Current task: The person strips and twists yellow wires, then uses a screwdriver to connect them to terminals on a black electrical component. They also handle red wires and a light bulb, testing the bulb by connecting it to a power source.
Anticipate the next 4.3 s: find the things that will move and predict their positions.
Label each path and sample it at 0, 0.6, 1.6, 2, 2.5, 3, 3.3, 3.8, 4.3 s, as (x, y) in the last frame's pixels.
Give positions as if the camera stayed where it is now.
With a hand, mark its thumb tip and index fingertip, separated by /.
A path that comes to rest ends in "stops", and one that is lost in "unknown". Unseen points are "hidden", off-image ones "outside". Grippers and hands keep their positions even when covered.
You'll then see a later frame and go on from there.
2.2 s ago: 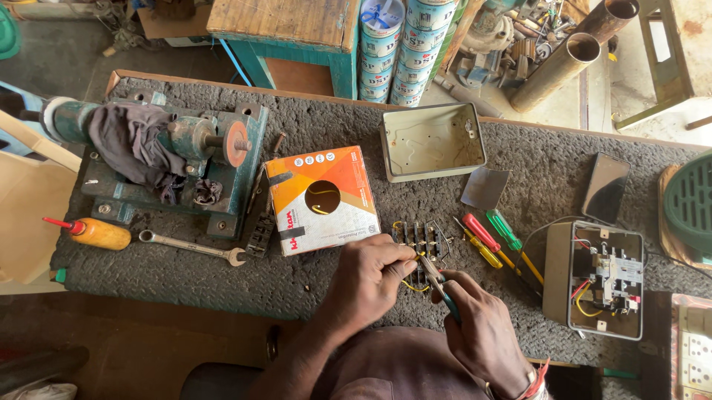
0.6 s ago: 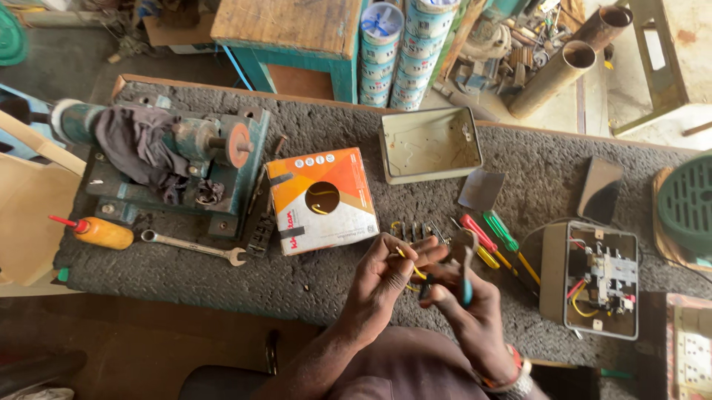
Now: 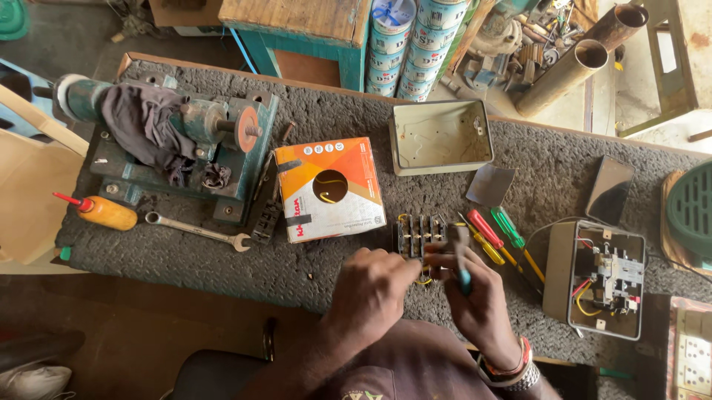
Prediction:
teal-handled cutting pliers: (462, 264) (444, 287) (467, 280) (485, 287) (480, 290) (486, 295) (490, 298) (497, 303) (497, 303)
short yellow wire: (421, 252) (423, 248) (448, 284) (458, 299) (429, 275) (438, 284) (434, 288) (430, 287) (425, 299)
left hand: (417, 269)/(418, 262) (416, 252)/(416, 252) (433, 309)/(442, 322) (440, 299)/(451, 301) (426, 280)/(430, 275) (434, 288)/(431, 283) (427, 291)/(424, 288) (420, 283)/(424, 279) (416, 294)/(412, 292)
right hand: (449, 275)/(429, 257) (457, 320)/(420, 258) (449, 248)/(458, 249) (446, 322)/(452, 278) (478, 313)/(488, 296) (447, 291)/(450, 280) (449, 295)/(447, 288) (443, 291)/(443, 284) (439, 303)/(437, 297)

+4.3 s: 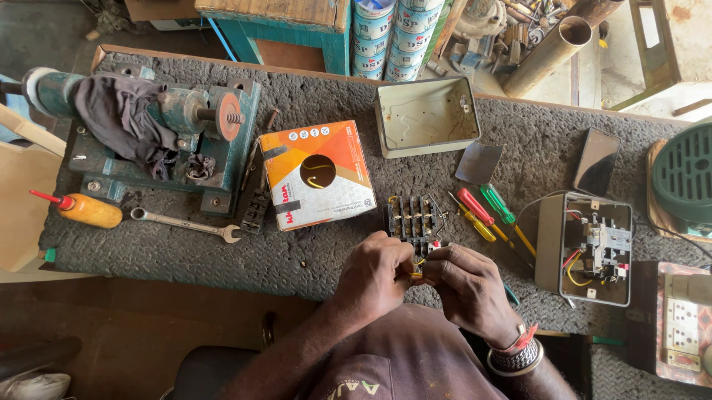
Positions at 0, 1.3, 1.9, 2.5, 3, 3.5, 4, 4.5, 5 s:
short yellow wire: (416, 277) (415, 270) (413, 284) (426, 260) (391, 219) (420, 186) (410, 173) hidden hidden
left hand: (407, 274)/(403, 272) (397, 272)/(403, 274) (405, 287)/(405, 284) (419, 261)/(414, 254) (393, 224)/(386, 225) (408, 187)/(415, 180) (415, 170)/(411, 155) (412, 174)/(421, 167) (401, 201)/(392, 210)
right hand: (429, 280)/(428, 273) (439, 285)/(420, 273) (434, 288)/(417, 278) (441, 257)/(437, 254) (397, 261)/(448, 201) (433, 217)/(444, 183) (424, 184)/(427, 181) (439, 189)/(438, 185) (474, 231)/(479, 218)

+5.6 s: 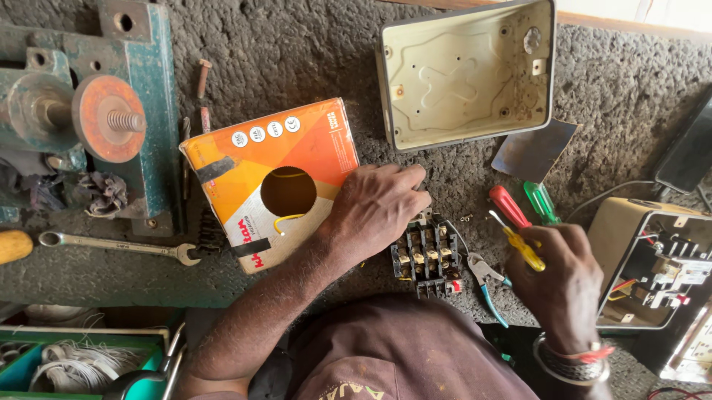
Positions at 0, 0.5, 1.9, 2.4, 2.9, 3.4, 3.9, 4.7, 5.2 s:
yellow screwdriver: (520, 243) (546, 265) (534, 268) (469, 248) (462, 241) (448, 240) (447, 236) (449, 245) (443, 244)
left hand: (414, 198)/(404, 207) (417, 194)/(402, 207) (416, 196)/(402, 211) (417, 201)/(409, 205) (419, 199)/(410, 204) (421, 199)/(409, 205) (422, 195)/(407, 203) (428, 194)/(420, 201) (427, 197)/(414, 203)
right hand: (515, 248)/(523, 234) (538, 270)/(558, 259) (523, 270)/(553, 260) (456, 249)/(497, 245) (451, 243)/(485, 234) (438, 260)/(460, 247) (453, 247)/(454, 243) (457, 272)/(465, 255) (451, 267)/(457, 258)

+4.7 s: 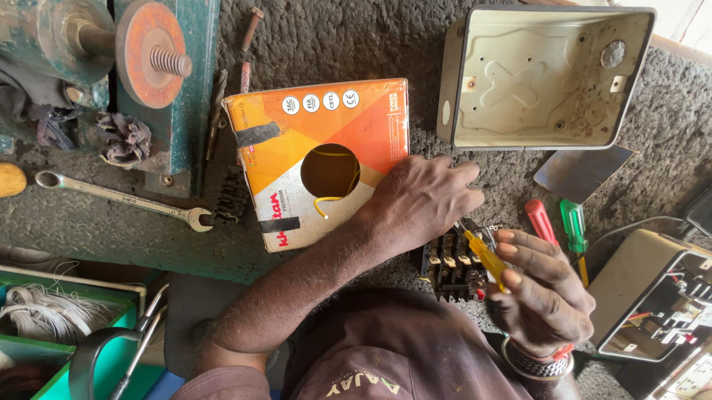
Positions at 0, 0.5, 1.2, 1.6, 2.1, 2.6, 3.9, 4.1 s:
left hand: (464, 198)/(454, 203) (462, 201)/(446, 204) (459, 205)/(446, 206) (456, 206)/(447, 200) (455, 204)/(446, 201) (460, 202)/(451, 202) (458, 184)/(445, 194) (461, 184)/(448, 196)
right hand: (493, 285)/(508, 269) (488, 279)/(501, 271) (487, 282)/(503, 277) (491, 277)/(506, 274) (498, 274)/(510, 268) (503, 273)/(518, 262) (481, 252)/(512, 279) (485, 254)/(514, 288)

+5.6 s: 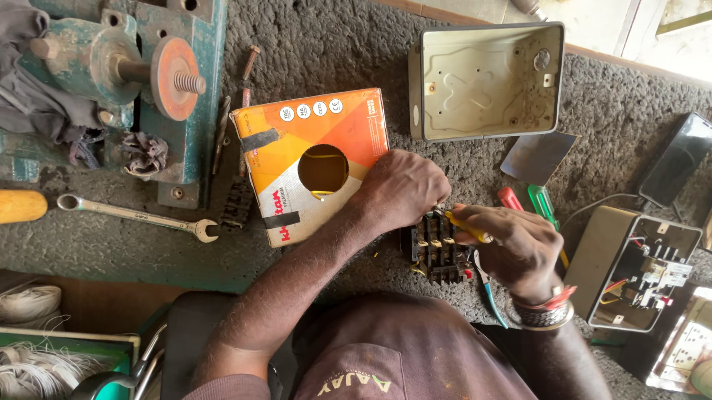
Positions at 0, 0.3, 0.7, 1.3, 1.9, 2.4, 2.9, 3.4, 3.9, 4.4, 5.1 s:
yellow screwdriver: (464, 224) (481, 226) (477, 229) (462, 221) (459, 224) (454, 217) (465, 226) (537, 204) (497, 251) (492, 257) (526, 259)
left hand: (427, 172)/(419, 196) (429, 172)/(420, 195) (432, 185)/(429, 194) (434, 187)/(434, 196) (434, 182)/(426, 193) (434, 180)/(427, 191) (435, 179)/(427, 191) (431, 199)/(444, 199) (431, 213)/(430, 211) (426, 205)/(438, 206) (423, 207)/(427, 204)
right hand: (458, 224)/(466, 219) (470, 223)/(493, 214) (474, 226)/(490, 218) (472, 223)/(473, 212) (464, 224)/(465, 218) (478, 229)/(472, 223) (477, 221)/(473, 212) (525, 213)/(528, 188) (471, 243)/(480, 232) (468, 251)/(474, 239) (513, 260)/(520, 241)

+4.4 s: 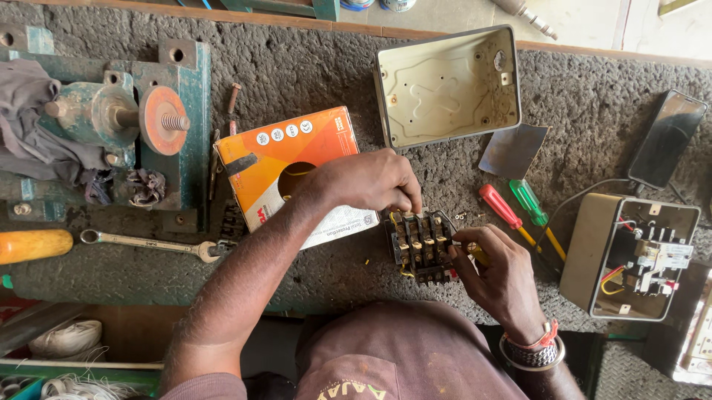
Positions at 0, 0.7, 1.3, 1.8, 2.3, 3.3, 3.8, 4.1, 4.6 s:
yellow screwdriver: (477, 253) (498, 250) (451, 252) (431, 250) (436, 255) (434, 250) (428, 245) (434, 257) (438, 260)
right hand: (452, 249)/(458, 237) (487, 253)/(490, 233) (450, 258)/(469, 245) (427, 267)/(443, 259) (443, 283)/(445, 272) (446, 268)/(452, 263) (439, 273)/(440, 267) (433, 286)/(437, 278) (434, 281)/(445, 282)

